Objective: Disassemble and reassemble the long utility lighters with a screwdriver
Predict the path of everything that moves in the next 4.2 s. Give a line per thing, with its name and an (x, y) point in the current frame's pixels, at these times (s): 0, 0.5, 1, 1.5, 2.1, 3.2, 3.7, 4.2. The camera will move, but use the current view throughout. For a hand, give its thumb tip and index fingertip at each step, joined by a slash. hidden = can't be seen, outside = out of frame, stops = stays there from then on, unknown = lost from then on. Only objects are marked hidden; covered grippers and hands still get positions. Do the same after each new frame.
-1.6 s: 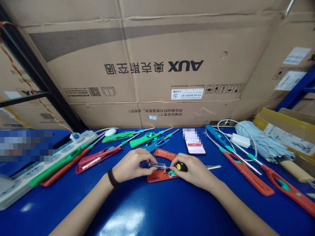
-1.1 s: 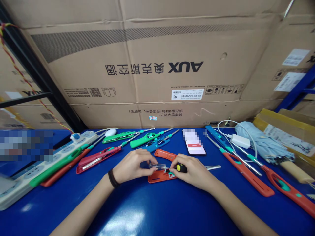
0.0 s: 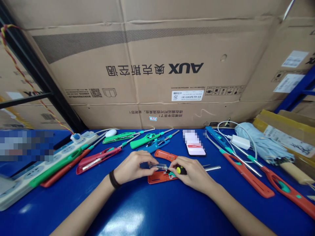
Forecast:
black and yellow screwdriver: (182, 170) (182, 172) (183, 169) (194, 164) (193, 165) stops
clear lighter fuel tank: (158, 167) (158, 167) (158, 168) (158, 172) (158, 174) stops
left hand: (158, 169)/(159, 167) (158, 170)/(160, 168) (157, 170)/(160, 168) (158, 177)/(160, 174) (158, 178)/(159, 175) (164, 179)/(165, 174) (163, 180)/(166, 179) (164, 180)/(166, 179)
right hand: (172, 170)/(171, 170) (173, 170)/(171, 171) (173, 167)/(172, 168) (184, 180)/(181, 166) (182, 177)/(180, 167) (182, 177)/(181, 168) (182, 171)/(183, 170) (183, 172)/(183, 174)

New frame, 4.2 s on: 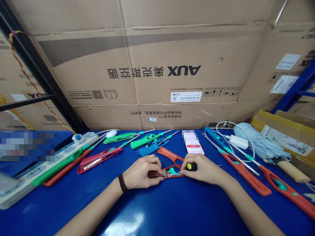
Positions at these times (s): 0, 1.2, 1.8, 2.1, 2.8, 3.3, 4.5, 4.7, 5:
black and yellow screwdriver: (192, 167) (192, 167) (190, 167) (190, 168) (195, 161) (201, 154) (199, 154) (199, 156) (196, 158)
orange lighter cover half: (170, 155) (170, 155) (170, 155) (170, 155) (170, 155) (175, 156) (175, 149) (174, 157) (171, 161)
left hand: (163, 179)/(165, 178) (171, 175)/(174, 177) (172, 179)/(175, 178) (173, 180)/(175, 178) (167, 178)/(170, 173) (146, 144)/(146, 145) (161, 164)/(164, 152) (161, 164)/(165, 151) (163, 169)/(165, 157)
right hand: (182, 172)/(182, 173) (186, 174)/(183, 174) (186, 173)/(183, 174) (186, 173)/(183, 174) (185, 161)/(185, 163) (192, 151)/(189, 151) (189, 151)/(187, 151) (189, 153)/(184, 152) (185, 156)/(179, 154)

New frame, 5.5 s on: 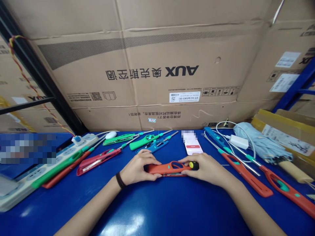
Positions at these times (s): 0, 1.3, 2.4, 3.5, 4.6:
black and yellow screwdriver: (194, 165) (194, 168) (189, 166) (201, 167) (189, 175)
left hand: (161, 178)/(162, 166) (159, 179)/(161, 168) (160, 180)/(159, 169) (159, 177)/(163, 168) (166, 178)/(165, 173)
right hand: (184, 172)/(178, 163) (184, 175)/(179, 168) (180, 175)/(179, 169) (193, 177)/(193, 172) (181, 179)/(182, 175)

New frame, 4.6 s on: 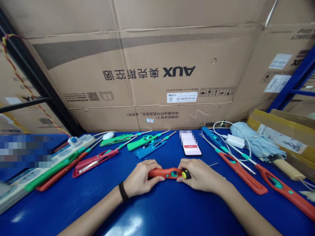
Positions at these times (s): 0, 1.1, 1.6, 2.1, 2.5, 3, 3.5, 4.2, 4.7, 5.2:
black and yellow screwdriver: (187, 174) (191, 173) (187, 174) (183, 175) (183, 177) (192, 167) (190, 170) (187, 173) (199, 160) (182, 171)
orange lighter body with metal nozzle: (169, 175) (169, 175) (166, 170) (162, 167) (163, 170) (164, 165) (163, 168) (162, 171) (145, 173) (157, 163)
orange lighter cover half: (164, 173) (164, 174) (160, 169) (158, 165) (159, 169) (159, 164) (158, 168) (158, 170) (139, 171) (152, 166)
left hand: (164, 178)/(163, 173) (160, 177)/(158, 176) (159, 165)/(152, 173) (155, 161)/(156, 163) (160, 175)/(161, 166) (158, 171)/(157, 163) (158, 174)/(158, 165) (159, 176)/(159, 170) (146, 171)/(137, 181) (157, 157)/(151, 176)
right hand: (178, 179)/(180, 174) (177, 177)/(182, 181) (174, 183)/(179, 174) (173, 170)/(169, 162) (173, 173)/(171, 170) (180, 174)/(173, 157) (179, 169)/(176, 166) (175, 175)/(174, 173) (192, 165)/(193, 162) (177, 162)/(174, 154)

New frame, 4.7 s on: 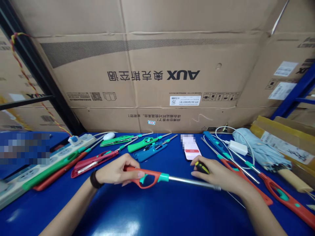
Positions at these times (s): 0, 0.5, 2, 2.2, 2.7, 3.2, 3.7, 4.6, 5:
black and yellow screwdriver: (202, 167) (185, 178) (184, 175) (184, 175) (184, 175) (184, 175) (188, 175) (178, 196) (196, 175)
orange lighter body with metal nozzle: (145, 178) (158, 167) (165, 169) (167, 173) (170, 180) (154, 174) (155, 196) (154, 203) (173, 180)
orange lighter cover half: (139, 175) (152, 170) (159, 169) (161, 173) (164, 181) (149, 185) (146, 205) (143, 211) (166, 181)
left hand: (147, 176)/(136, 185) (158, 161)/(151, 181) (153, 155)/(159, 170) (153, 156)/(158, 173) (170, 181)/(161, 191) (160, 161)/(158, 173) (159, 180)/(152, 181) (147, 169)/(146, 171) (155, 162)/(156, 163)
right hand: (194, 170)/(194, 168) (178, 167)/(175, 159) (177, 158)/(178, 164) (181, 157)/(189, 169) (177, 162)/(189, 174) (181, 174)/(183, 163) (183, 177)/(185, 172) (169, 200)/(165, 185) (190, 177)/(186, 173)

